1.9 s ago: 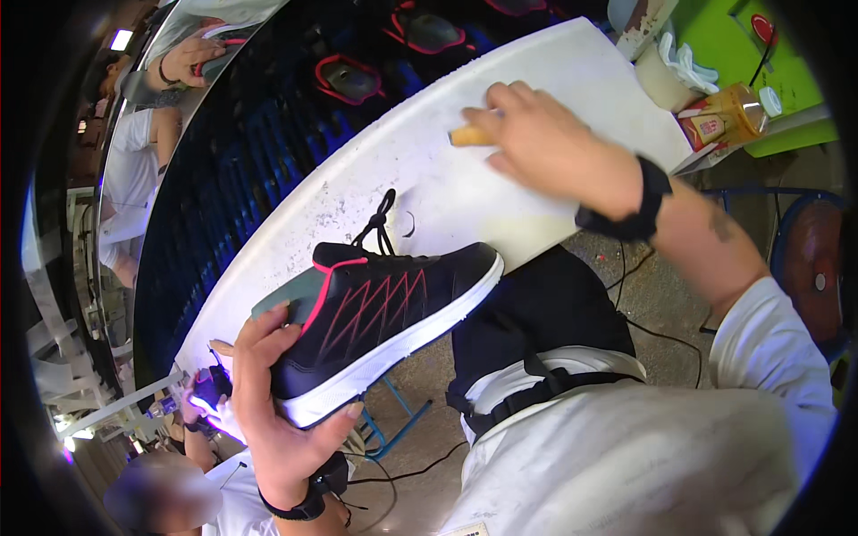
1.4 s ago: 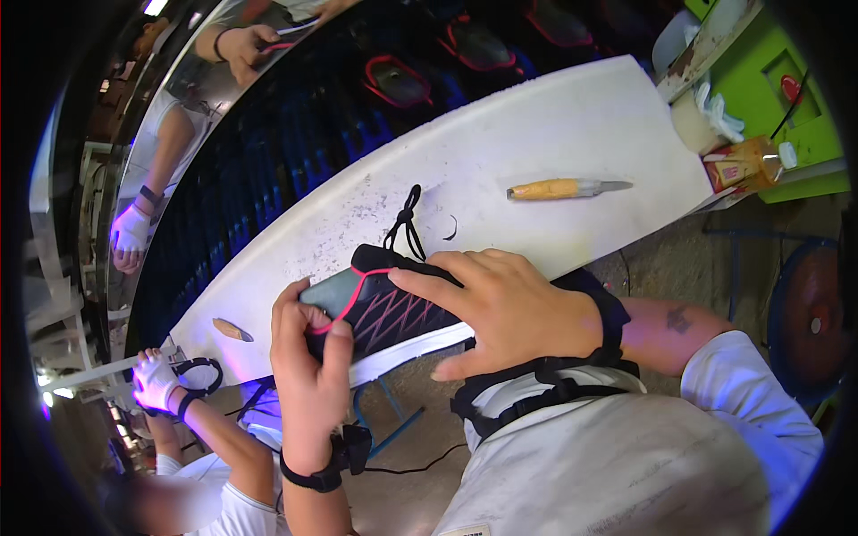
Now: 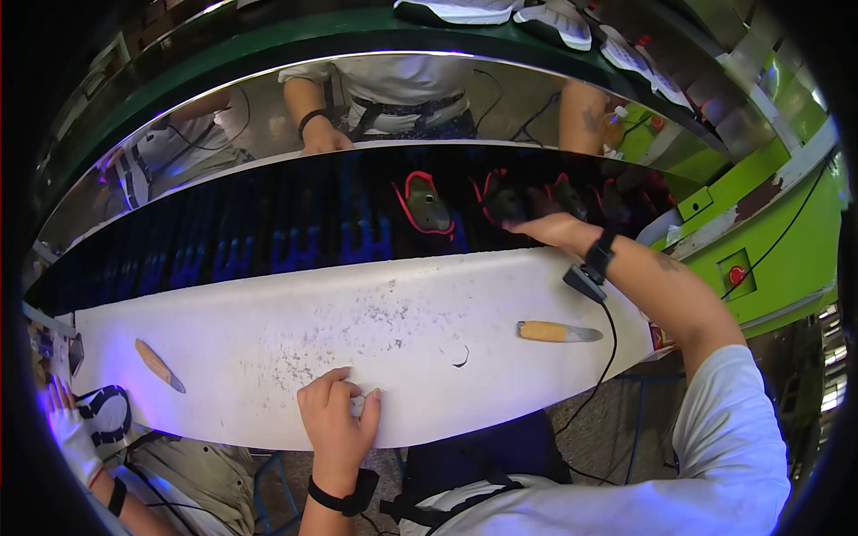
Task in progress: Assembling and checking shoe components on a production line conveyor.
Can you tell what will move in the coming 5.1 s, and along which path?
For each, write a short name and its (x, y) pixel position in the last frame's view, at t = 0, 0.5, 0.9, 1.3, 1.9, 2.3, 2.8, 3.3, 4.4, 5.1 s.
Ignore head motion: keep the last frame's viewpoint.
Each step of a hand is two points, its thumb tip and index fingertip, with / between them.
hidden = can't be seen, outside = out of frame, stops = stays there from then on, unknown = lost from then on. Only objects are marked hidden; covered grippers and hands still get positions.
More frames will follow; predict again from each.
black and pink shoe upper on a last: (503, 204) (457, 248) (414, 382) (417, 393) (528, 419) (578, 432) (566, 462) (561, 473) (588, 414) (579, 393)
white shoe sole with black tread: (554, 21) (554, 21) (564, 14) (753, 208) (633, 486) (656, 495) (647, 511) (634, 526) (631, 469) (608, 433)
left hand: (371, 398)/(355, 395) (372, 420)/(330, 389) (441, 429)/(397, 384) (425, 473)/(412, 438) (567, 440)/(555, 399) (592, 518)/(538, 497) outside/(531, 532) outside (587, 478)/(579, 471) (577, 442)/(559, 436)
right hand: (507, 224)/(515, 198) (517, 275)/(493, 233) (504, 54)/(511, 59) (789, 295)/(810, 313) (635, 463)/(614, 442) (636, 497)/(613, 468) (610, 533)/(619, 488) outside/(621, 506) (671, 425)/(635, 427) (692, 372)/(654, 376)

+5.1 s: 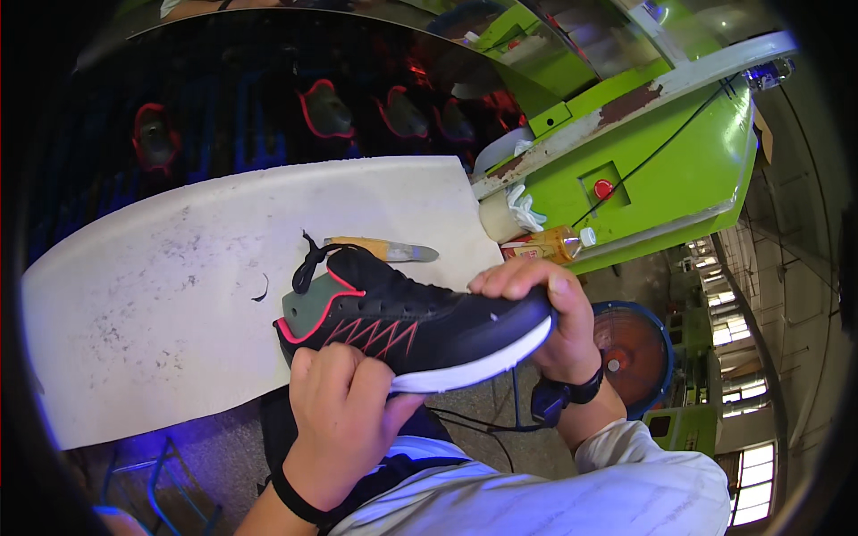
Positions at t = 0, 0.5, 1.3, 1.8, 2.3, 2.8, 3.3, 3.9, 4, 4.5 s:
black and pink shoe upper on a last: (402, 326) (395, 304) (278, 467) (307, 454) (268, 427) (239, 410) (187, 395) (249, 285) (280, 232) (205, 319)
white shoe sole with black tread: (449, 375) (437, 338) (347, 518) (367, 529) (325, 506) (293, 467) (220, 460) (281, 332) (339, 297) (279, 293)
left hand: (415, 391)/(383, 384) (421, 361)/(402, 346) outside outside (331, 535)/(241, 501) (292, 533)/(168, 485) (219, 512)/(100, 396) (198, 384)/(180, 352) (250, 378)/(152, 276) (210, 359)/(136, 250)
right hand: (559, 281)/(500, 291) (468, 319)/(484, 269) (355, 518)/(354, 472) outside/(392, 497) (331, 510)/(335, 468) (303, 480)/(305, 420) (238, 459)/(236, 410) (349, 259)/(337, 206) (409, 203)/(397, 129) (363, 146)/(255, 82)

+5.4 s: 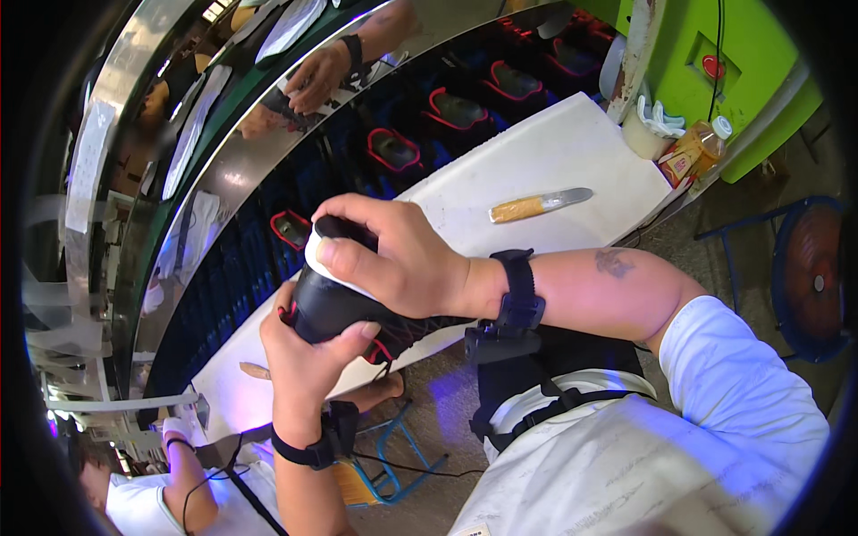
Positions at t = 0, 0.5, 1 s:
black and pink shoe upper on a last: (342, 306) (379, 297) (467, 286)
white shoe sole with black tread: (342, 275) (373, 250) (495, 254)
left hand: (371, 326)/(323, 293) (413, 316)/(343, 280) (504, 329)/(421, 305)
right hand: (325, 253)/(323, 225) (373, 247)/(349, 214) (543, 213)/(419, 186)

